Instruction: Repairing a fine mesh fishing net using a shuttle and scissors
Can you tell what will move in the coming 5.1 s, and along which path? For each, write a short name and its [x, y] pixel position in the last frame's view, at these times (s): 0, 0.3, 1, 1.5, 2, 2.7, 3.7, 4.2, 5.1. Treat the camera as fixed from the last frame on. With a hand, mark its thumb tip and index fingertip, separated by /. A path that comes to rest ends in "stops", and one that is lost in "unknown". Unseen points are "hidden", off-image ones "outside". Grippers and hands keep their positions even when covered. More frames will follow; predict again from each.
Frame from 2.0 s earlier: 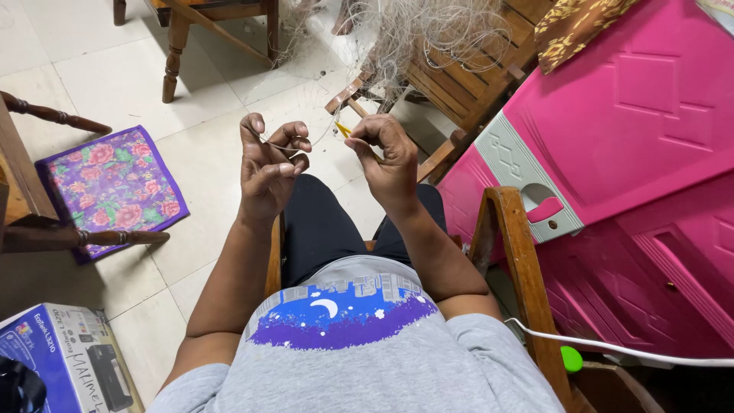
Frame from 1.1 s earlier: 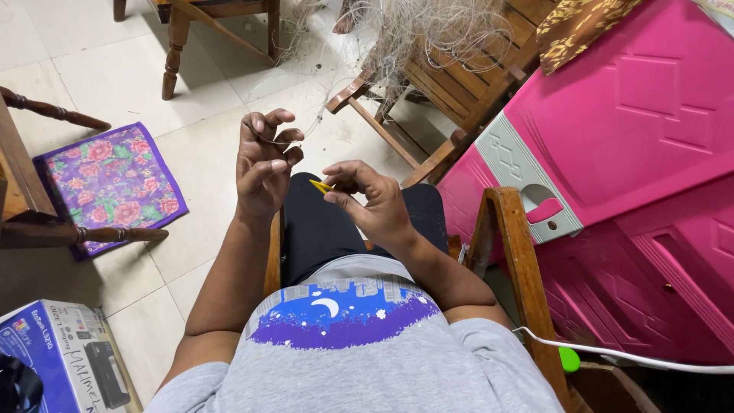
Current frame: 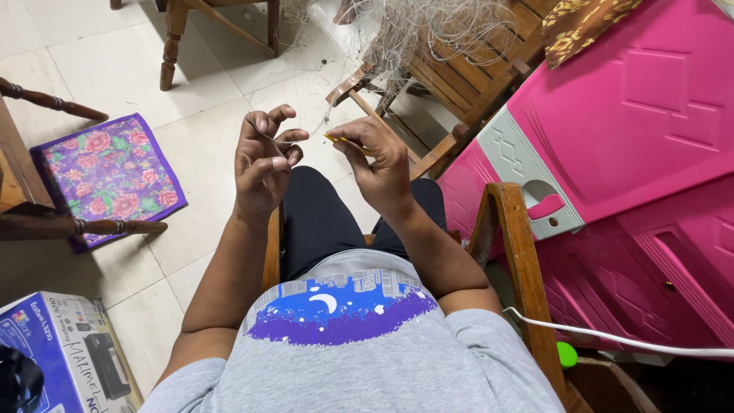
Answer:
yellow netting shuttle: [342, 141] [347, 131] [350, 132] [357, 97] [361, 74] [362, 72] [365, 71] [362, 68] [356, 66]
small metal scissors: [273, 140] [274, 141] [277, 142] [287, 110] [296, 86] [294, 88] [307, 89] [315, 88] [300, 85]
fine mesh fishing net: [424, 31] [424, 30] [427, 29] [436, 8] outside outside outside stops
left hand: [282, 160]/[261, 131] [283, 160]/[263, 132] [291, 159]/[267, 134] [311, 124]/[288, 99] [322, 77]/[292, 71] [332, 74]/[295, 74] [341, 75]/[314, 81] [340, 72]/[318, 85] [336, 75]/[300, 75]
right hand: [332, 139]/[327, 132] [345, 134]/[339, 126] [325, 124]/[316, 117] [326, 97]/[325, 91] [341, 73]/[338, 73] [337, 67]/[335, 62] [342, 69]/[340, 69] [345, 68]/[343, 67] [341, 63]/[338, 57]

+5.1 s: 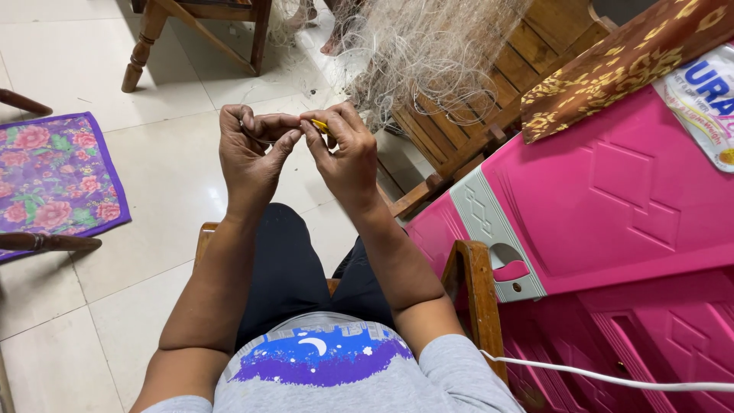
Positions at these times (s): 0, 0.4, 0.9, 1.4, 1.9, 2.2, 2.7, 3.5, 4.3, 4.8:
yellow netting shuttle: [321, 126] [336, 136] [334, 130] [330, 131] [328, 126] [327, 126] [326, 124] [326, 120] [317, 123] [312, 124]
small metal scissors: [255, 135] [252, 137] [249, 139] [241, 140] [249, 140] [251, 139] [245, 137] [249, 135] [244, 137] [234, 134]
fine mesh fishing net: [424, 54] [420, 53] [412, 63] [408, 63] [414, 62] [419, 69] [426, 78] [425, 77] [424, 75] [419, 74]
left hand: [298, 129]/[256, 125] [296, 129]/[257, 128] [295, 131]/[255, 129] [287, 130]/[243, 128] [294, 134]/[252, 128] [294, 136]/[254, 127] [290, 135]/[247, 125] [293, 137]/[251, 127] [285, 128]/[246, 131] [270, 115]/[233, 123]
right hand: [304, 121]/[301, 114] [302, 125]/[294, 121] [290, 124]/[296, 123] [308, 121]/[301, 119] [300, 121]/[294, 118] [299, 123]/[294, 122] [301, 117]/[286, 116] [297, 120]/[294, 121] [298, 122]/[300, 125] [293, 124]/[287, 122]

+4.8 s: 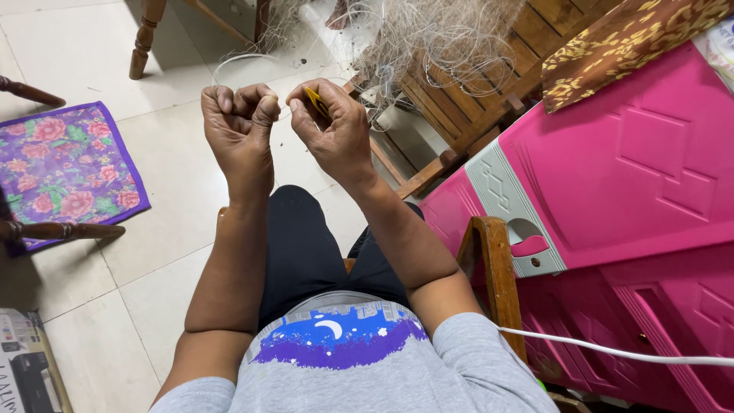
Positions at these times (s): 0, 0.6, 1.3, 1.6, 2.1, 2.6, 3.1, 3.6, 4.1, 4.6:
yellow netting shuttle: [315, 101] [320, 98] [318, 97] [316, 101] [322, 107] [347, 142] [393, 165] [362, 172] [357, 184] [348, 148]
small metal scissors: [235, 116] [235, 117] [233, 117] [232, 116] [239, 118] [264, 132] [245, 125] [250, 124] [248, 132] [247, 119]
left hand: [272, 94]/[234, 104] [273, 97]/[234, 106] [271, 96]/[232, 106] [267, 98]/[231, 107] [270, 107]/[234, 110] [311, 124]/[268, 126] [285, 106]/[247, 117] [305, 115]/[253, 115] [303, 115]/[252, 123] [284, 129]/[238, 106]
right hand: [296, 102]/[289, 101] [297, 93]/[291, 93] [292, 89]/[288, 89] [294, 98]/[288, 98] [300, 102]/[296, 104] [328, 134]/[319, 134] [371, 152]/[372, 134] [342, 157]/[333, 140] [334, 166]/[326, 165] [331, 134]/[322, 128]

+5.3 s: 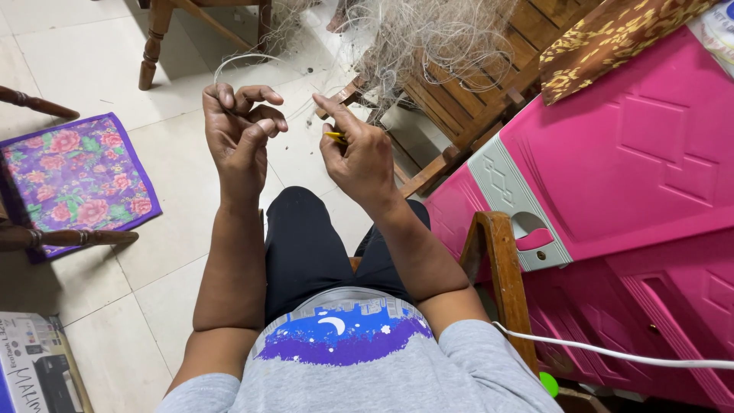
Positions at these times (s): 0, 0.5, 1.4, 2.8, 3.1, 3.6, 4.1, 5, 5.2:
yellow netting shuttle: [337, 138] [340, 140] [363, 151] [349, 131] [348, 134] [347, 137] [345, 132] [353, 134] [356, 136]
small metal scissors: [239, 116] [238, 117] [263, 126] [272, 131] [268, 125] [270, 123] [283, 126] [276, 122] [274, 121]
fine mesh fishing net: [429, 39] [428, 40] [432, 55] [440, 61] [442, 58] stops
left hand: [267, 118]/[229, 103] [268, 116]/[230, 104] [277, 131]/[255, 119] [296, 137]/[275, 127] [289, 132]/[267, 122] [307, 116]/[271, 111] [309, 121]/[280, 116] [304, 118]/[273, 113] [301, 115]/[271, 113]
right hand: [328, 129]/[312, 94] [325, 131]/[316, 92] [341, 142]/[335, 117] [311, 134]/[318, 134] [316, 126]/[323, 133] [326, 129]/[324, 128] [331, 127]/[329, 126] [321, 121]/[316, 115] [327, 121]/[324, 118]

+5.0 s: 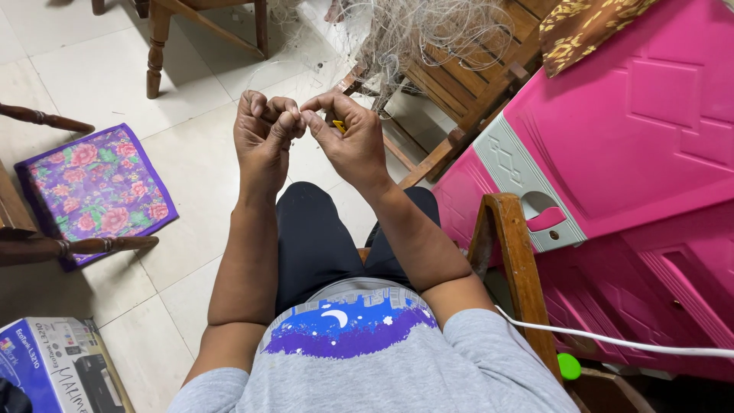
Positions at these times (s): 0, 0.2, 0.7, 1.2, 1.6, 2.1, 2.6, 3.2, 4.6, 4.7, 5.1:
yellow netting shuttle: [339, 125] [342, 127] [351, 135] [347, 138] [337, 146] [304, 178] [323, 177] [328, 151] [350, 146] [347, 149] [342, 228]
small metal scissors: [264, 119] [261, 119] [260, 119] [262, 118] [262, 120] [265, 120] [263, 121] [263, 124] [309, 138] [309, 138] [294, 139]
fine mesh fishing net: [425, 31] [424, 33] [423, 31] [424, 32] [422, 34] [422, 34] [421, 36] [425, 34] [411, 36] [411, 35] [414, 30]
left hand: [291, 113]/[260, 110] [288, 111]/[258, 110] [284, 115]/[254, 110] [286, 115]/[255, 111] [287, 114]/[255, 110] [291, 116]/[258, 113] [290, 118]/[257, 112] [284, 121]/[252, 114] [336, 144]/[309, 133] [334, 147]/[304, 134] [302, 142]/[274, 130]
right hand: [306, 115]/[300, 110] [311, 114]/[307, 111] [322, 121]/[319, 116] [318, 124]/[314, 117] [306, 132]/[301, 126] [271, 168]/[268, 159] [291, 167]/[286, 159] [317, 123]/[305, 114] [347, 144]/[346, 139] [353, 169]/[344, 168] [331, 280]/[326, 278]

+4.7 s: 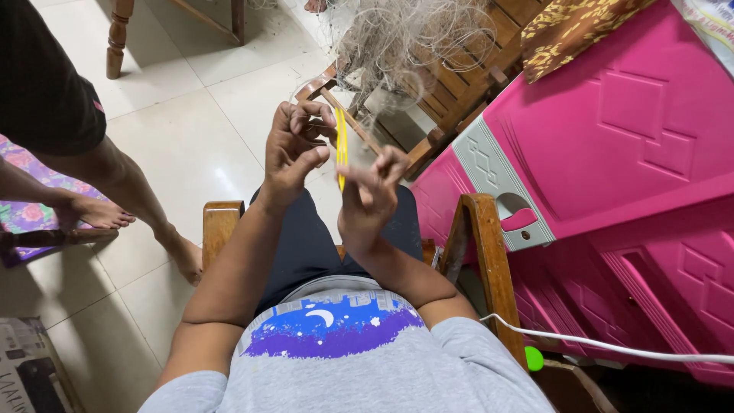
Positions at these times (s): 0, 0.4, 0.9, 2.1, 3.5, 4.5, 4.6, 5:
yellow netting shuttle: [342, 149] [336, 230] [340, 181] [353, 176] [305, 44] [230, 68] [218, 55] [246, 70]
small metal scissors: [300, 135] [285, 135] [272, 150] [267, 156] hidden hidden hidden hidden
fine mesh fishing net: [411, 37] [414, 32] [409, 37] [414, 53] [416, 44] [418, 33] [416, 31] [416, 39]
left hand: [326, 145]/[295, 130] [293, 139]/[264, 124] [291, 151]/[257, 147] [292, 150]/[267, 148] [267, 145]/[255, 135] [230, 119]/[241, 113] [224, 115]/[228, 104] [219, 113]/[230, 119]
right hand: [347, 169]/[338, 168] [324, 283]/[319, 281] [340, 186]/[327, 175] [334, 163]/[330, 159] [266, 106]/[285, 123] [254, 129]/[245, 131] [255, 143]/[237, 149] [293, 165]/[292, 155]

